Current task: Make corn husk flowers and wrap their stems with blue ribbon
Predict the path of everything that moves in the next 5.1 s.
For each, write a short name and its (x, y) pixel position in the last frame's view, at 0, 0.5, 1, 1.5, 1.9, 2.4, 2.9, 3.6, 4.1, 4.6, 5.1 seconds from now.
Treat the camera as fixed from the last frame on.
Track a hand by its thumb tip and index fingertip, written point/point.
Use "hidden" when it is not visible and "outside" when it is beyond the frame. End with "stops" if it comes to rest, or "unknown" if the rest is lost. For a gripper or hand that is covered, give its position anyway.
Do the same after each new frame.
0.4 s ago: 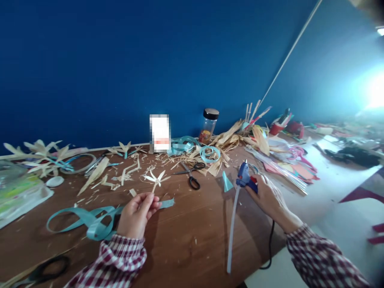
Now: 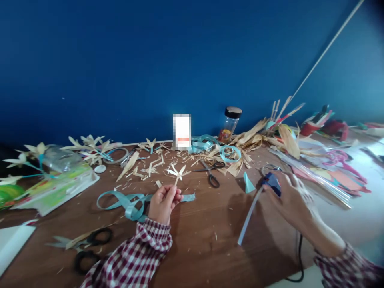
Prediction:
corn husk flower: (178, 174) (180, 175) (188, 169) (190, 170) (192, 168) (189, 169) (186, 172) stops
left hand: (178, 186)/(175, 189) (177, 188)/(178, 190) (180, 188)/(181, 188) (183, 198)/(183, 197) (187, 185)/(186, 186) (188, 178)/(186, 180) (188, 179)/(186, 180) stops
right hand: (264, 186)/(266, 175) (177, 186)/(177, 188) (186, 178)/(186, 183) (194, 181)/(194, 180) (199, 176)/(199, 180) (198, 177)/(198, 182) (196, 180)/(195, 185) (195, 181)/(195, 185) (194, 182)/(194, 186) (194, 182)/(194, 186) (193, 182)/(191, 179)

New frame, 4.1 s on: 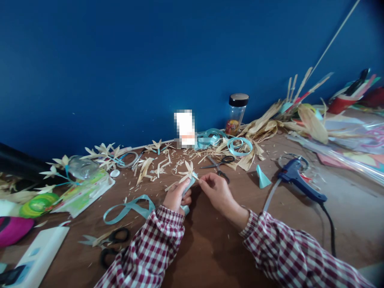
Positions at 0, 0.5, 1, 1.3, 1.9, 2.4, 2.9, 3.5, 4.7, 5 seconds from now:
corn husk flower: (190, 172) (189, 173) (188, 173) (192, 176) (190, 177) (188, 176) (188, 179) (188, 182) (184, 190) (187, 193)
right hand: (201, 180)/(201, 184) (200, 181)/(201, 185) (199, 182)/(197, 178) (198, 183)/(196, 178) (198, 185)/(196, 178) (196, 186)/(196, 177) (198, 182)/(199, 175) (199, 184)/(201, 175) (198, 186)/(199, 180) (197, 187)/(199, 182)

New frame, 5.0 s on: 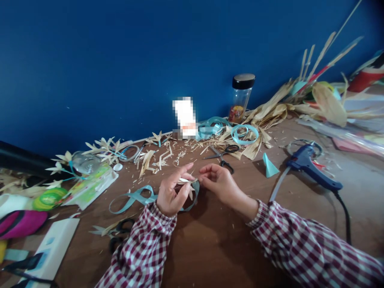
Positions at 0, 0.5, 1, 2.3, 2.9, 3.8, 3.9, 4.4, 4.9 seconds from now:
corn husk flower: (188, 184) (189, 177) (189, 168) (192, 170) (191, 172) (188, 173) (188, 172) (185, 175) (189, 179)
left hand: (190, 184)/(191, 164) (185, 180)/(176, 157) (195, 174)/(189, 169) (198, 175)/(195, 173) (196, 176)/(194, 175) (195, 175)/(186, 167) (196, 176)/(181, 163) (193, 175)/(178, 163) (197, 181)/(182, 161)
right hand: (199, 178)/(201, 173) (201, 174)/(204, 170) (201, 173)/(203, 168) (201, 174)/(199, 175) (201, 176)/(200, 179) (203, 178)/(195, 178) (204, 178)/(196, 178) (201, 178)/(198, 175) (199, 179)/(198, 184)

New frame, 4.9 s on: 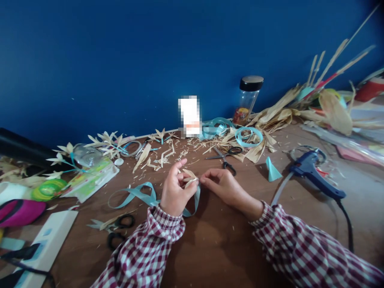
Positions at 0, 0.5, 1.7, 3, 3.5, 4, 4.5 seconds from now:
corn husk flower: (191, 178) (201, 162) (197, 168) (199, 168) (198, 167) (197, 167) (195, 169)
left hand: (200, 181)/(185, 159) (193, 176)/(195, 174) (204, 173)/(202, 173) (205, 178)/(204, 173) (203, 176)/(202, 174) (201, 175)/(201, 175) (202, 174)/(201, 178)
right hand: (202, 179)/(201, 184) (207, 168)/(208, 175) (205, 172)/(205, 177) (204, 173)/(206, 175) (204, 173)/(205, 175) (203, 175)/(206, 175) (205, 177)/(204, 177)

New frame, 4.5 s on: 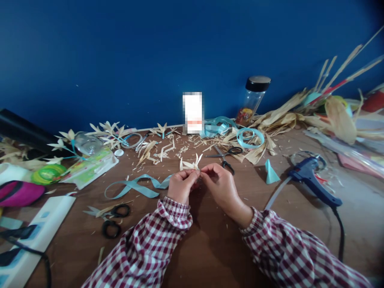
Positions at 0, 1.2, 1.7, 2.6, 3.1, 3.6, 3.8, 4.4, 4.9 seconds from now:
corn husk flower: (194, 165) (196, 164) (196, 164) (194, 165) (193, 166) (203, 159) (206, 156) (211, 149) (210, 151)
long light blue ribbon strip: (138, 186) (138, 186) (138, 186) (138, 186) (138, 186) (136, 187) (132, 186) (129, 161) (161, 181)
left hand: (200, 171)/(199, 174) (199, 171)/(200, 172) (200, 172)/(199, 172) (201, 171)/(199, 174) (198, 171)/(198, 174) (195, 170)/(195, 181) (185, 182)/(183, 177) (113, 157)/(122, 151) (167, 187)/(166, 171)
right hand: (203, 174)/(202, 174) (203, 172)/(202, 176) (203, 172)/(203, 176) (204, 173)/(202, 177) (203, 174)/(201, 176) (207, 165)/(206, 169) (210, 164)/(210, 167) (214, 161)/(214, 167) (214, 162)/(214, 167)

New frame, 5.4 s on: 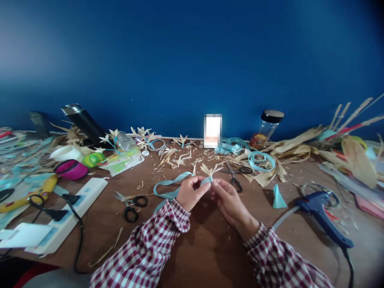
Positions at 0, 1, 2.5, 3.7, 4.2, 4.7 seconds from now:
blue hot glue gun: (317, 210) (317, 210) (317, 210) (317, 210) (321, 206) (363, 204)
corn husk flower: (209, 172) (206, 176) (212, 180) (210, 187) stops
left hand: (211, 183)/(210, 183) (208, 186)/(208, 189) (203, 189)/(203, 185) (207, 210)/(209, 201) stops
right hand: (214, 182)/(212, 185) (209, 184)/(211, 187) (218, 191)/(220, 190) (252, 228)/(252, 228) (328, 224)/(332, 220) (374, 225)/(370, 221)

